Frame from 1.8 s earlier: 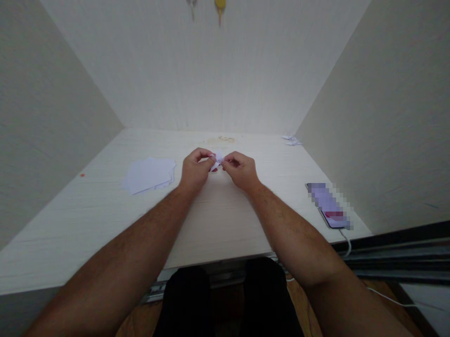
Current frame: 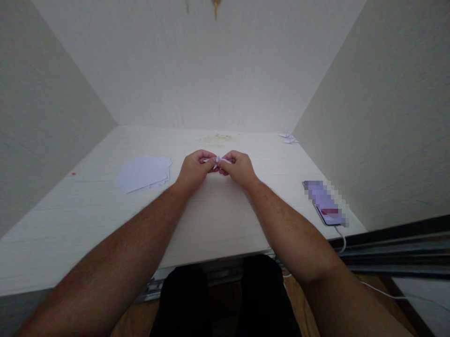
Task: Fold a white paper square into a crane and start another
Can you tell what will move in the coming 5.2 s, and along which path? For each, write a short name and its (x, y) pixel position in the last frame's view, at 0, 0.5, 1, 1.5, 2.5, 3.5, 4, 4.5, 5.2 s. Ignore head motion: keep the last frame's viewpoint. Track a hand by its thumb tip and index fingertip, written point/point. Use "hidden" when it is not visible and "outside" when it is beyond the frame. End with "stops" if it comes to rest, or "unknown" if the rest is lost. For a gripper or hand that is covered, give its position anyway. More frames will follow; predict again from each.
left hand: (219, 160)/(215, 160) (217, 157)/(211, 160) (214, 159)/(211, 163) (219, 160)/(214, 159) (219, 161)/(212, 163) (210, 150)/(212, 157) (205, 147)/(205, 153) (204, 150)/(207, 154) (209, 151)/(209, 157)
right hand: (214, 160)/(222, 163) (216, 163)/(222, 164) (220, 164)/(223, 166) (217, 161)/(223, 163) (217, 163)/(222, 165) (223, 163)/(229, 168) (228, 157)/(231, 164) (228, 159)/(228, 160) (231, 163)/(230, 167)

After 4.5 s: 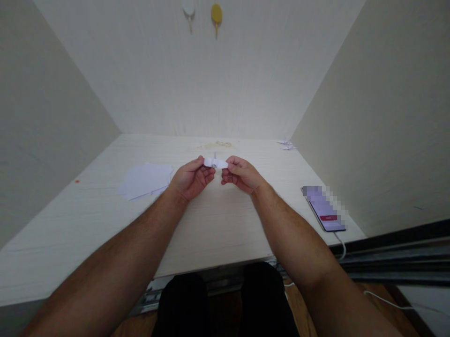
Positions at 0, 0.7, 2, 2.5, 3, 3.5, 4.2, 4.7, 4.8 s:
white paper crane: (215, 164) (217, 169) (228, 152) (256, 151) (276, 151) (292, 150) (291, 150) (293, 153) (293, 153)
left hand: (204, 157)/(208, 161) (209, 158)/(209, 164) (209, 162)/(213, 164) (217, 165)/(217, 168) (218, 165)/(218, 169) (219, 165)/(218, 168) (219, 165)/(218, 169) (222, 167)/(218, 172) (220, 168)/(216, 172)
right hand: (228, 166)/(227, 167) (231, 170)/(230, 174) (238, 152)/(237, 155) unknown

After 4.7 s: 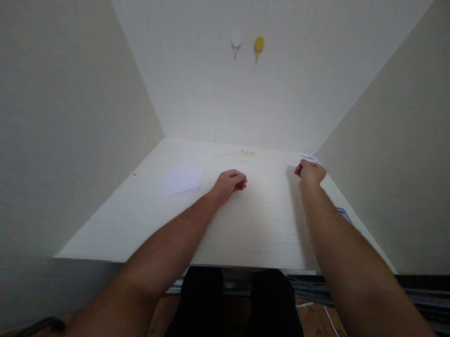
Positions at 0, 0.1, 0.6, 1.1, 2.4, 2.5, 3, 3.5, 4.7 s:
white paper square: (183, 179) (183, 179) (187, 179) (191, 179) (240, 175) stops
left hand: (246, 177)/(242, 180) (245, 177)/(241, 180) (213, 179)/(210, 176) (193, 190)/(189, 181) (230, 168)/(225, 170) (230, 169)/(225, 171) (234, 175)/(226, 174) (229, 172)/(223, 172) (226, 169)/(223, 166)

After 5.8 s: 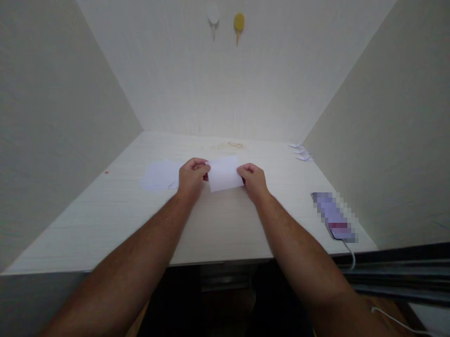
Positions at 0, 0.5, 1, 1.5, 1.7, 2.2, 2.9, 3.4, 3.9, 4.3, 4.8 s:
white paper square: (224, 173) (226, 174) (224, 173) (231, 178) (231, 177) (232, 177) (231, 179) stops
left hand: (211, 168)/(208, 165) (214, 168)/(208, 166) (219, 169)/(214, 167) (225, 172)/(219, 170) (226, 172)/(221, 170) (228, 172)/(224, 169) (227, 170)/(222, 168) (227, 169)/(223, 168) (227, 169)/(223, 168) (227, 169)/(223, 168) (225, 169)/(221, 171)
right hand: (237, 171)/(239, 173) (241, 170)/(242, 172) (231, 172)/(233, 165) (226, 176)/(228, 173) (225, 177)/(228, 173) (224, 175)/(226, 172) (231, 167)/(231, 173) stops

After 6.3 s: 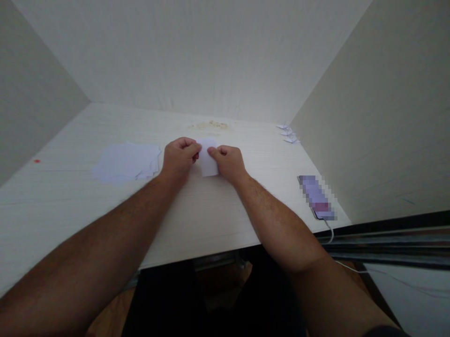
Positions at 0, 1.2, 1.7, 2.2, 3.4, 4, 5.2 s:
white paper square: (208, 157) (199, 150) (211, 163) (214, 165) (210, 171) (204, 165) (203, 162)
left hand: (202, 147)/(197, 150) (189, 142)/(186, 144) (204, 151)/(200, 152) (207, 154)/(207, 154) (212, 153)/(209, 154) (200, 146)/(198, 147) (206, 150)/(205, 151)
right hand: (207, 146)/(216, 161) (207, 155)/(213, 168) (213, 147)/(216, 155) (218, 147)/(220, 153) (208, 154)/(213, 162) (208, 158)/(211, 164) (209, 160)/(212, 162)

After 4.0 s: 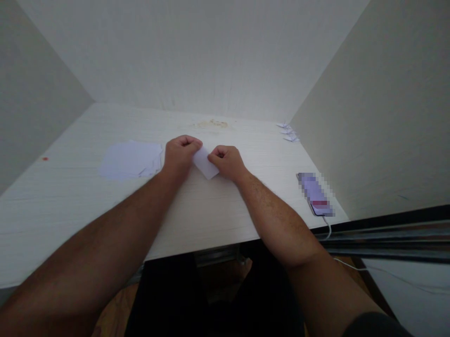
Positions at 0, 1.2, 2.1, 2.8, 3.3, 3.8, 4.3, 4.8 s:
left hand: (201, 144)/(199, 145) (207, 148)/(206, 149) (210, 154)/(209, 154) stops
right hand: (209, 156)/(212, 162) (209, 158)/(213, 159) (218, 154)/(220, 157) (219, 155)/(220, 158) (219, 156)/(220, 157) (216, 155)/(222, 158) (213, 154)/(222, 158) (211, 153)/(223, 159)

